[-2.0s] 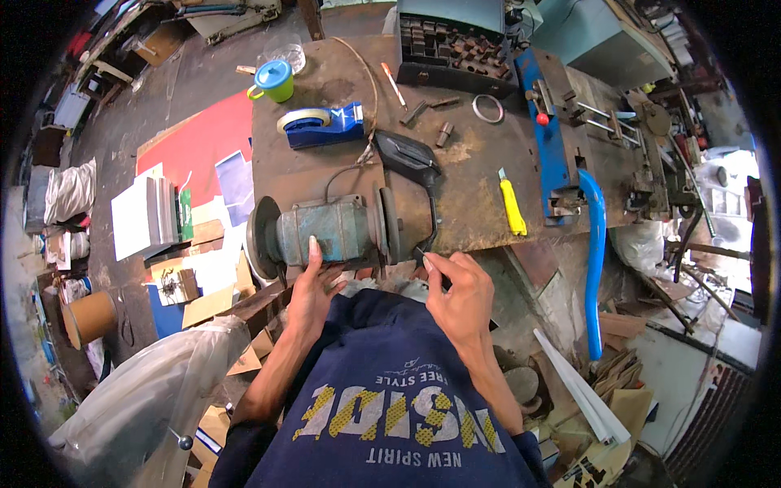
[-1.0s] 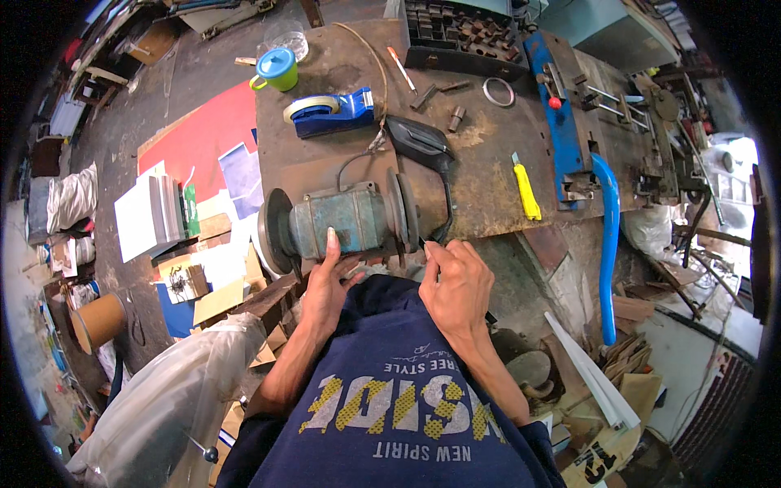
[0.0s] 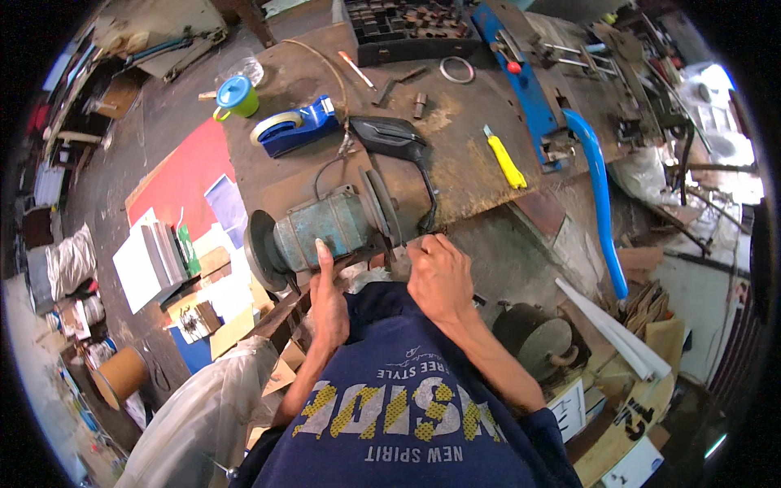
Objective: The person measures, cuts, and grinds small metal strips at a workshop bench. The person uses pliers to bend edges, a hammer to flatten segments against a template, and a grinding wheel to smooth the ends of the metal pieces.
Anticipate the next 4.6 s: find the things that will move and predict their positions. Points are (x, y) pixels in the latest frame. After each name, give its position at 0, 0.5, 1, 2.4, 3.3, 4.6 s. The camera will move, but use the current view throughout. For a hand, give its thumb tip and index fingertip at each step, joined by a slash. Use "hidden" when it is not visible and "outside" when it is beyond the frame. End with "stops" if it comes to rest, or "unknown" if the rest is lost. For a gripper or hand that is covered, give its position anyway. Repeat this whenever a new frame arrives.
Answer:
long dark steel strip: (409, 242) (562, 365) (486, 412) (492, 439) (498, 441) (499, 443)
small blade piece with a hole: hidden hidden (530, 447) (509, 461) (510, 456) (506, 455)
left hand: (321, 249)/(345, 248) (500, 374)/(512, 341) (484, 416)/(490, 407) (488, 436)/(497, 440) (492, 432)/(497, 426) (493, 435)/(500, 427)
right hand: (419, 266)/(417, 255) (573, 363)/(573, 347) (499, 457)/(502, 458) stops

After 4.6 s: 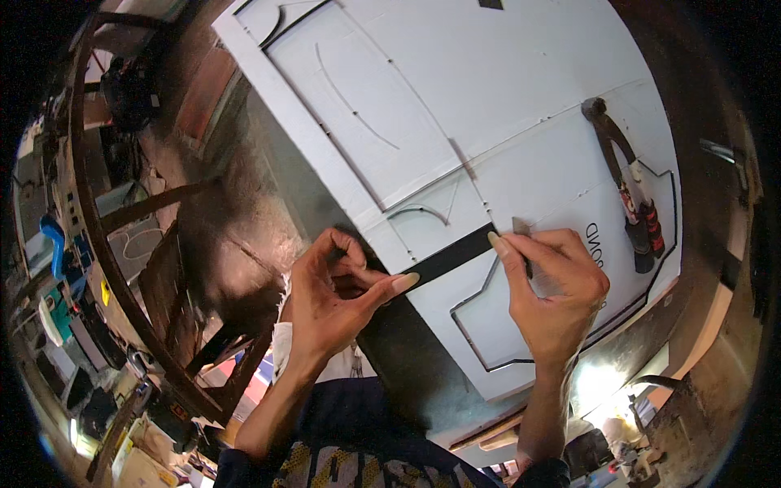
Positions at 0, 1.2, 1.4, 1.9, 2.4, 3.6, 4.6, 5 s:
long dark steel strip: (449, 256) (449, 256) (451, 260) (376, 268) hidden hidden hidden hidden
small blade piece with a hole: (521, 232) (420, 269) (420, 271) (539, 299) stops
left hand: (403, 276)/(361, 265) (402, 273)/(360, 260) (404, 275)/(355, 264) (316, 286)/(273, 243) unknown
right hand: (509, 248)/(515, 230) (438, 301)/(431, 267) (433, 307)/(429, 274) (491, 316)/(543, 258) unknown

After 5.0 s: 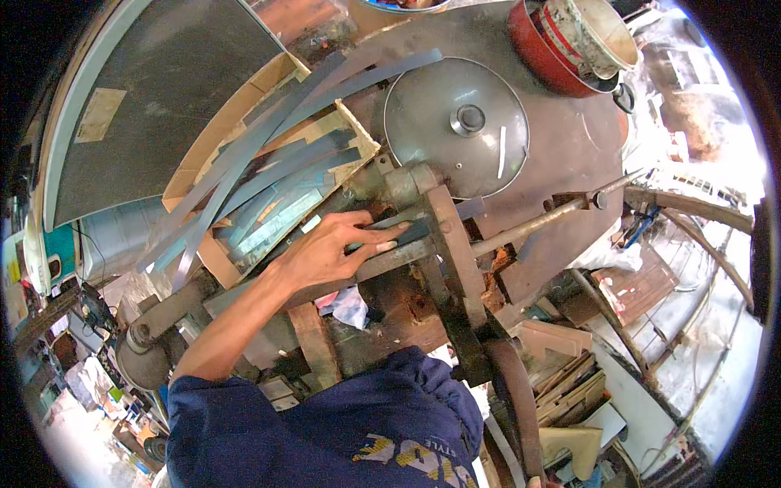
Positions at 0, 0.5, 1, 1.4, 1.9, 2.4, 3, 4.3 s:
long dark steel strip: (417, 228) (414, 231) (378, 228) (532, 467) outside outside outside (212, 483)
metal shear lever: (503, 360) (505, 368) (463, 319) (503, 408) (503, 408) hidden hidden hidden
left hand: (383, 249)/(403, 228) (382, 252)/(403, 230) (356, 231)/(366, 207) (515, 473)/(533, 468) outside outside outside (196, 449)/(189, 444)
right hand: (533, 477)/outside (534, 477)/outside (477, 394)/(480, 387) outside/(560, 477) outside outside outside (210, 484)/(211, 480)

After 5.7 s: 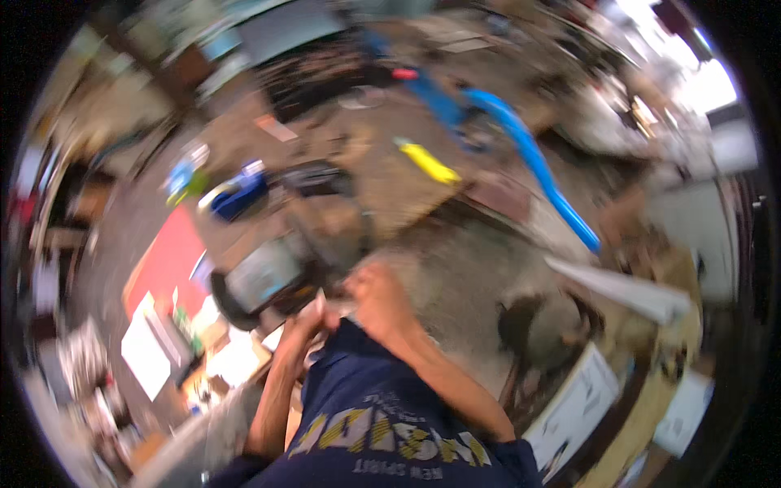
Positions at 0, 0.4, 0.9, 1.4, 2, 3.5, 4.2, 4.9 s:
long dark steel strip: hidden (480, 379) (520, 424) (539, 433) (535, 433) (515, 461) stops
white die template board: (574, 409) (574, 409) (574, 409) (574, 409) (574, 409) (570, 442) (566, 428) (557, 433)
pale striking block with black grip: outside outside outside outside outside (527, 461) (547, 474) outside
left hand: (321, 319)/(329, 312) (470, 373)/(496, 366) (509, 423)/(513, 421) (529, 426)/(536, 427) (526, 429)/(535, 432) (522, 432)/(539, 414) (596, 325)/(593, 311) (536, 353)/(533, 349)
right hand: (358, 298)/(349, 285) (481, 379)/(485, 366) outside outside outside (515, 471)/(529, 469) (525, 482)/(536, 487) outside

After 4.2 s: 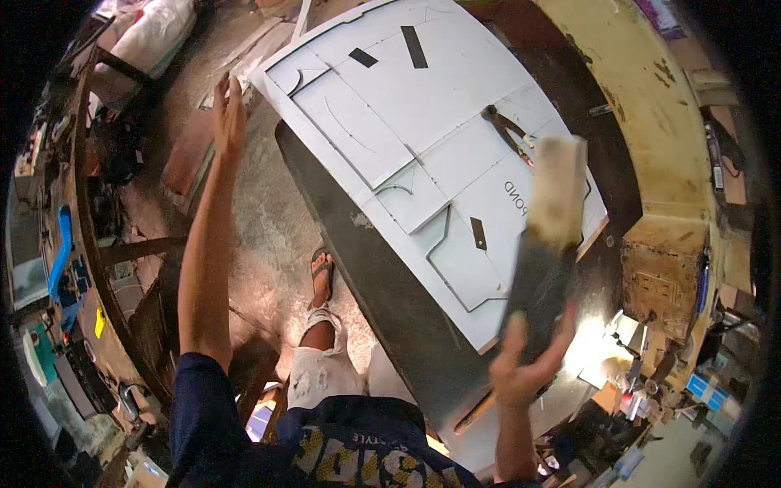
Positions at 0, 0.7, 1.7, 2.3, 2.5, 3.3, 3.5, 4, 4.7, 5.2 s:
long dark steel strip: (428, 220) (428, 220) (428, 220) (428, 220) (428, 220) (428, 220) (428, 220) (440, 257) (431, 269) (431, 269)
white die template board: (433, 159) (436, 185) (431, 203) (430, 201) (426, 199) (408, 192) (408, 225) stops
pale striking block with black grip: (545, 244) (558, 331) (570, 390) (561, 361) (532, 318) (533, 396) hidden hidden hidden hidden
wooden-handled hammer: (476, 412) (476, 412) (476, 412) (476, 412) (476, 412) (476, 412) (476, 412) (552, 266) (494, 238) (490, 235)
left hand: (234, 77)/(236, 74) (230, 223)/(237, 216) (228, 230)/(231, 225) (228, 229)/(230, 221) (228, 229)/(231, 219) (217, 161)/(219, 155) (310, 235)/(282, 208) (433, 272)/(426, 244) (406, 312)/(389, 267) (400, 311)/(385, 266)
right hand: (510, 324)/(556, 299) (567, 327)/(587, 334) (533, 449)/(561, 381) (518, 388)/(529, 342) (523, 347)/(523, 313) (536, 388)/(559, 392) (515, 394)/(529, 392) (548, 308)/(560, 289) (516, 264)/(512, 242) (516, 266)/(512, 242)

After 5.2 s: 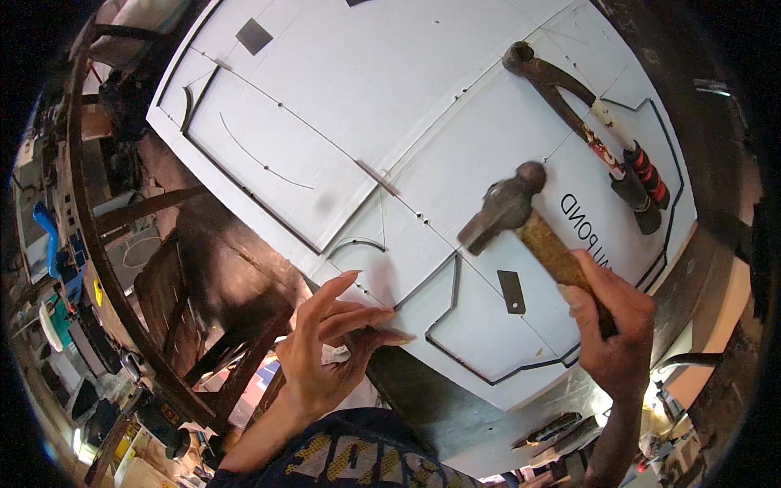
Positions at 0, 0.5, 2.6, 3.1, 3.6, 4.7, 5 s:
wooden-handled hammer: (543, 244) (542, 254) (558, 423) stops
black and yellow pliers: (549, 431) (549, 431) (549, 431) (549, 431) (553, 427) (605, 346) (592, 356)
left hand: (381, 329)/(350, 270) (386, 330)/(347, 271) (254, 265)/(253, 194) (498, 385)/(531, 308) (531, 379)/(531, 275) (283, 344)/(200, 287) (282, 342)/(201, 286)
right hand: (573, 292)/(575, 249) (576, 295)/(577, 252) (530, 416)/(550, 420) (482, 393)/(520, 383) (557, 418)/(574, 424) (647, 364)/(669, 301) (617, 344)/(630, 333)

